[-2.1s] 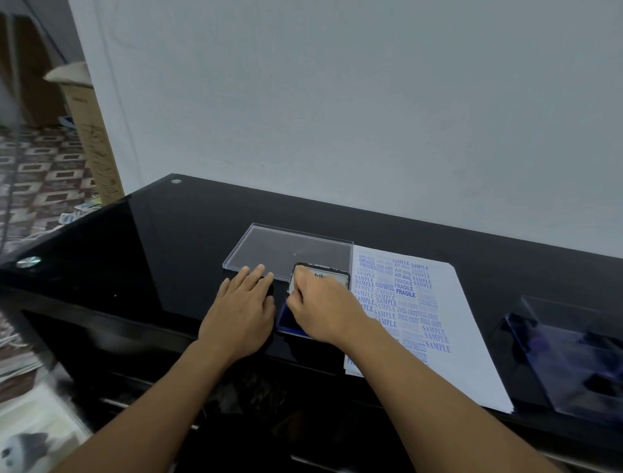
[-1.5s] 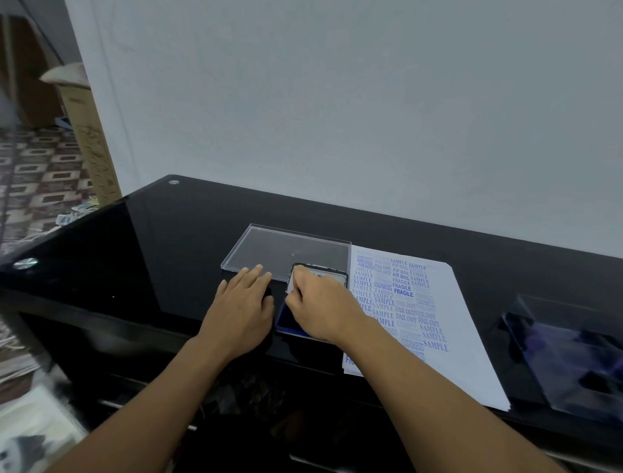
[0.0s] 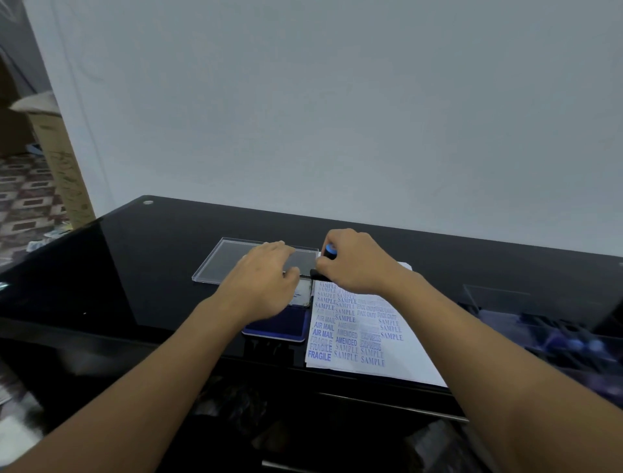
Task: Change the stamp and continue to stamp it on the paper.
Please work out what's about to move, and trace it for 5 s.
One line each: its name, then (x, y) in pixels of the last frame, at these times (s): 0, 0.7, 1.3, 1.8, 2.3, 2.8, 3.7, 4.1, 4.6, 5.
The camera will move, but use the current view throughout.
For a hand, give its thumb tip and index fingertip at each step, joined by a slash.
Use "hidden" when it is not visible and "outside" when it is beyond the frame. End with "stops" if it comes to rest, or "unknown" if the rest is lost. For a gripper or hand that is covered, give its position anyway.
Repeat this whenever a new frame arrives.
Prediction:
black rubber stamp with blue top: (324, 263) (394, 295) (401, 318) (396, 327) (395, 332) stops
left hand: (295, 263)/(291, 242) (358, 294)/(354, 273) (364, 318)/(367, 299) stops
right hand: (318, 257)/(328, 259) (387, 287)/(394, 293) (397, 303)/(403, 314) (389, 315)/(402, 324) (389, 321)/(401, 330) stops

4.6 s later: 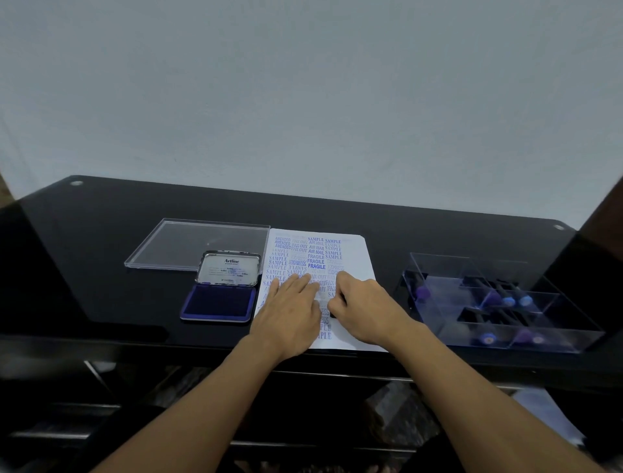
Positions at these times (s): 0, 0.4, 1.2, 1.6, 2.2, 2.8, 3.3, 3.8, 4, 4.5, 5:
black rubber stamp with blue top: (339, 303) (339, 303) (338, 303) (339, 302) (357, 273) (357, 276) (354, 277) (308, 268) (272, 270) (224, 270) (204, 274)
left hand: (313, 298)/(318, 278) (313, 296)/(317, 276) (313, 296)/(316, 274) (309, 295)/(311, 273) (310, 271)/(312, 250) (308, 271)/(310, 249) (303, 268)/(306, 247) (248, 259)/(255, 246) (215, 261)/(221, 241) (172, 272)/(177, 253) (171, 287)/(175, 266)
right hand: (336, 295)/(347, 299) (336, 295)/(347, 300) (335, 294)/(346, 299) (336, 294)/(345, 299) (354, 261)/(359, 271) (353, 264)/(357, 274) (348, 264)/(353, 271) (300, 250)/(314, 259) (264, 248)/(286, 261) (219, 259)/(227, 263) (193, 274)/(201, 277)

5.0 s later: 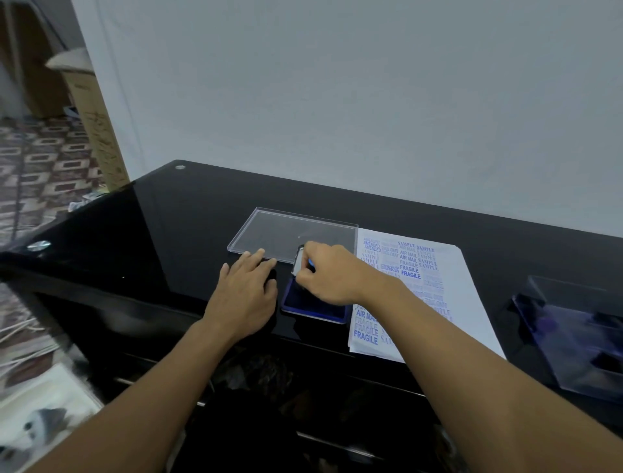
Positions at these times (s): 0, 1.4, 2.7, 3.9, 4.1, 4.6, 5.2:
right hand: (299, 269)/(305, 272) (289, 280)/(298, 276) stops

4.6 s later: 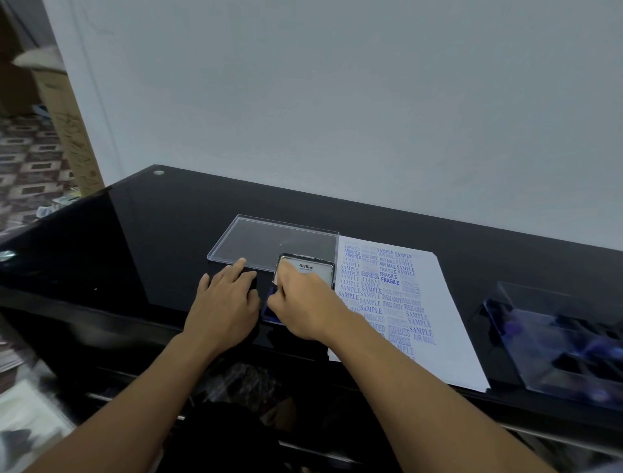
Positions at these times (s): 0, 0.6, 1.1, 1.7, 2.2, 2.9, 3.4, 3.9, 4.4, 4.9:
black rubber stamp with blue top: hidden hidden hidden hidden (334, 278) (431, 308) (437, 327) (431, 333) stops
left hand: (252, 288)/(254, 274) (253, 288)/(255, 273) (257, 286)/(259, 273) (255, 279)/(255, 257) (274, 269)/(277, 242) (390, 301)/(388, 278) (396, 317)/(393, 297) (394, 322)/(395, 300) stops
right hand: (277, 293)/(284, 288) (273, 290)/(282, 286) (272, 288)/(280, 285) (276, 285)/(285, 286) (327, 273)/(336, 274) (429, 298)/(440, 303) (430, 314)/(441, 321) (422, 322)/(434, 329) stops

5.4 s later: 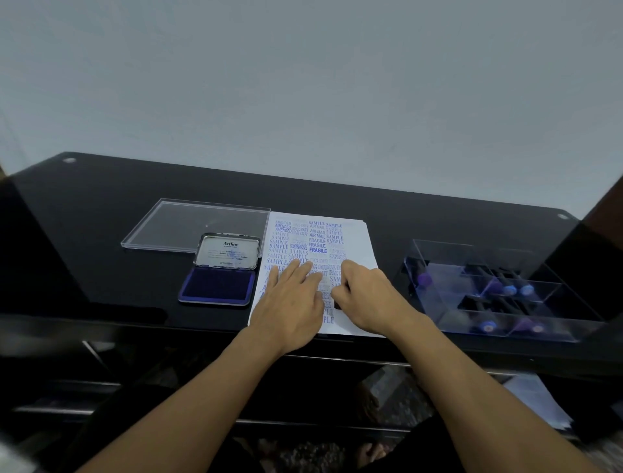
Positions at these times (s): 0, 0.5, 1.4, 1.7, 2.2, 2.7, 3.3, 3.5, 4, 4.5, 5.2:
black rubber stamp with blue top: (343, 295) (342, 296) (343, 296) (343, 295) (343, 295) (343, 295) (356, 267) (360, 267) (364, 267) (350, 261) (242, 256)
left hand: (315, 288)/(319, 269) (316, 288)/(319, 269) (316, 287)/(319, 268) (316, 289)/(319, 269) (316, 288)/(319, 269) (316, 288)/(319, 268) (313, 277)/(316, 259) (311, 273)/(314, 255) (311, 271)/(314, 253) (293, 253)/(296, 233) (184, 255)/(188, 238)
right hand: (341, 285)/(352, 289) (340, 288)/(353, 292) (341, 288)/(354, 292) (340, 286)/(353, 290) (341, 285)/(353, 290) (341, 283)/(354, 290) (354, 251)/(363, 262) (357, 249)/(365, 260) (360, 249)/(368, 261) (344, 254)/(349, 256) (235, 256)/(235, 255)

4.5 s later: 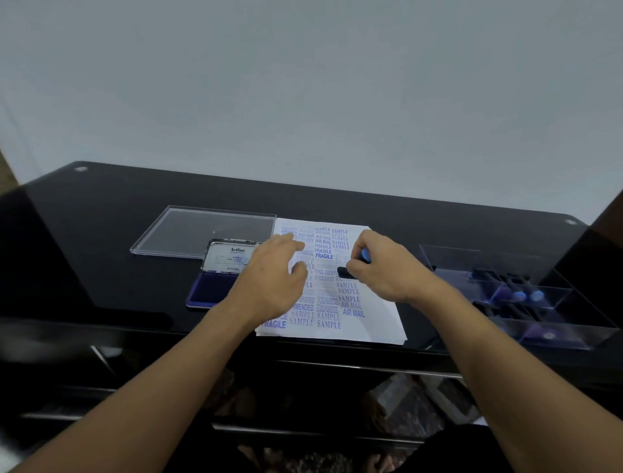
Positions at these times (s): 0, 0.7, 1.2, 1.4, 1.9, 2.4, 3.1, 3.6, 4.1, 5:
black rubber stamp with blue top: (355, 266) (248, 261) (226, 268) (221, 269) (216, 274) hidden hidden hidden (212, 272) hidden
left hand: (299, 259)/(302, 238) (191, 260)/(195, 244) (182, 267)/(190, 248) (181, 272)/(187, 250) (182, 273)/(186, 252) stops
right hand: (350, 260)/(355, 261) (242, 261)/(242, 260) (220, 271)/(221, 268) (214, 272)/(217, 267) (209, 272)/(218, 269) (205, 268)/(212, 266) (207, 268)/(214, 267) (213, 269)/(215, 267) (205, 274)/(212, 267) (204, 272)/(213, 268)

